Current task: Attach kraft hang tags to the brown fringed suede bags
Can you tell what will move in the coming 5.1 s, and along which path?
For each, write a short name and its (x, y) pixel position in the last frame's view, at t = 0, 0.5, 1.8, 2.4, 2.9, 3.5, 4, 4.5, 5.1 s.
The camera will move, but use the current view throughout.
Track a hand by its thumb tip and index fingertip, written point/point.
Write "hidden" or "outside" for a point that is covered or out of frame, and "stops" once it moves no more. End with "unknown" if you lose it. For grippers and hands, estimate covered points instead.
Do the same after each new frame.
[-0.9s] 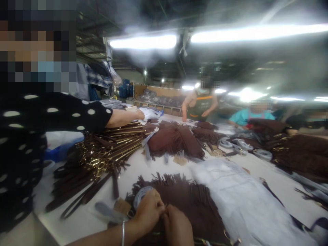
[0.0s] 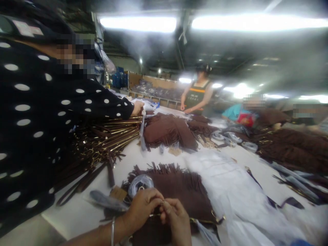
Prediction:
coiled strap in plastic wrap: (141, 187) (141, 187) (141, 187) (146, 191) (158, 203) (178, 223) (176, 223) (176, 227) (180, 218)
left hand: (161, 198)/(163, 204) (162, 200)/(163, 206) (161, 205)/(163, 211) (141, 186)/(146, 180) (163, 193)/(168, 191) (162, 199)/(162, 201) (163, 204)/(165, 199) (166, 198)/(169, 198) (165, 197)/(169, 201)
right hand: (164, 201)/(165, 204) (167, 202)/(166, 204) (165, 204)/(163, 208) (178, 209)/(177, 203) unknown

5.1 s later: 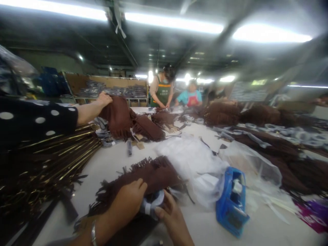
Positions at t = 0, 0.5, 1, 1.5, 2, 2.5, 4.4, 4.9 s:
left hand: (139, 193)/(144, 194) (140, 193)/(146, 193) (144, 196)/(148, 196) (144, 190)/(148, 190) (164, 182)/(172, 182) (164, 185)/(171, 181) unknown
right hand: (159, 205)/(160, 190) (158, 206)/(159, 199) (162, 194)/(162, 189) (173, 192)/(172, 187) (174, 189)/(172, 189) (132, 221)/(132, 223) (256, 167)/(258, 168) (269, 155)/(266, 159)

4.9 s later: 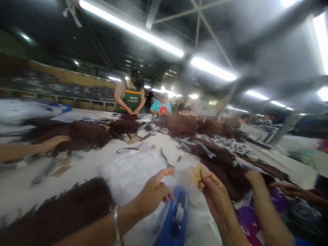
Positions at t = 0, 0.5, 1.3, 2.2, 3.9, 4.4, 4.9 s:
brown fringed suede bag: (64, 215) (64, 215) (64, 215) (64, 215) outside (48, 193) (1, 179)
kraft hang tag with string: (198, 175) (135, 195) hidden hidden outside hidden hidden
left hand: (170, 189)/(173, 174) outside outside unknown
right hand: (202, 174)/(202, 178) (136, 201)/(143, 192) outside unknown

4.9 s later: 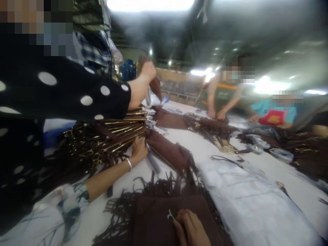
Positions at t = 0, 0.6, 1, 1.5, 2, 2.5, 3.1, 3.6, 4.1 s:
left hand: (149, 146)/(149, 138) (158, 173)/(159, 172) outside outside outside outside outside outside outside
right hand: (177, 222)/(176, 223) (174, 234)/(173, 233) outside outside outside outside outside outside outside

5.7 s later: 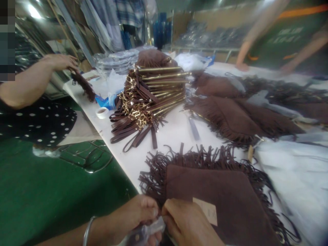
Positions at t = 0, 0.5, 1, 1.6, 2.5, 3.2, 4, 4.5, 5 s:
plastic-wrapped wrist strap with clasp: (143, 234) (147, 231) (143, 225) (140, 229) (148, 240) (148, 239) (150, 231) (151, 234) (150, 234)
left hand: (160, 212)/(159, 221) (159, 211)/(160, 215) (160, 198)/(157, 204) (159, 213)/(155, 213) (152, 225)/(159, 226) (154, 218)/(153, 231) (149, 218)/(150, 226) (146, 225)/(149, 231) (151, 228)/(157, 227)
right hand: (168, 216)/(167, 222) (173, 219)/(167, 221) (174, 213)/(168, 214) (171, 213)/(167, 216) (173, 212)/(170, 216) (177, 215)/(171, 220) (175, 213)/(168, 215) (170, 217)/(159, 215) (167, 214)/(157, 216)

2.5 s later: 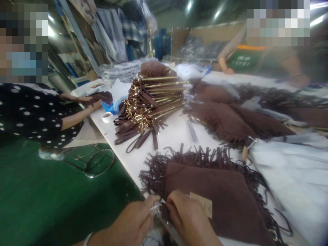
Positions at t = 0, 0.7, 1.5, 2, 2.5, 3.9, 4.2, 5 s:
kraft hang tag with string: (202, 205) (201, 205) (198, 201) (197, 201) (201, 199) hidden (208, 195) hidden
plastic-wrapped wrist strap with clasp: (150, 229) (149, 230) (152, 223) (153, 225) (151, 225) hidden (159, 195) (148, 203)
left hand: (154, 215)/(160, 217) (155, 211)/(154, 223) (151, 211)/(151, 218) (147, 217)/(150, 223) (152, 219)/(158, 219) unknown
right hand: (173, 205)/(170, 208) (176, 207)/(171, 211) (174, 206)/(168, 207) (170, 209)/(160, 207) (167, 205)/(158, 206) unknown

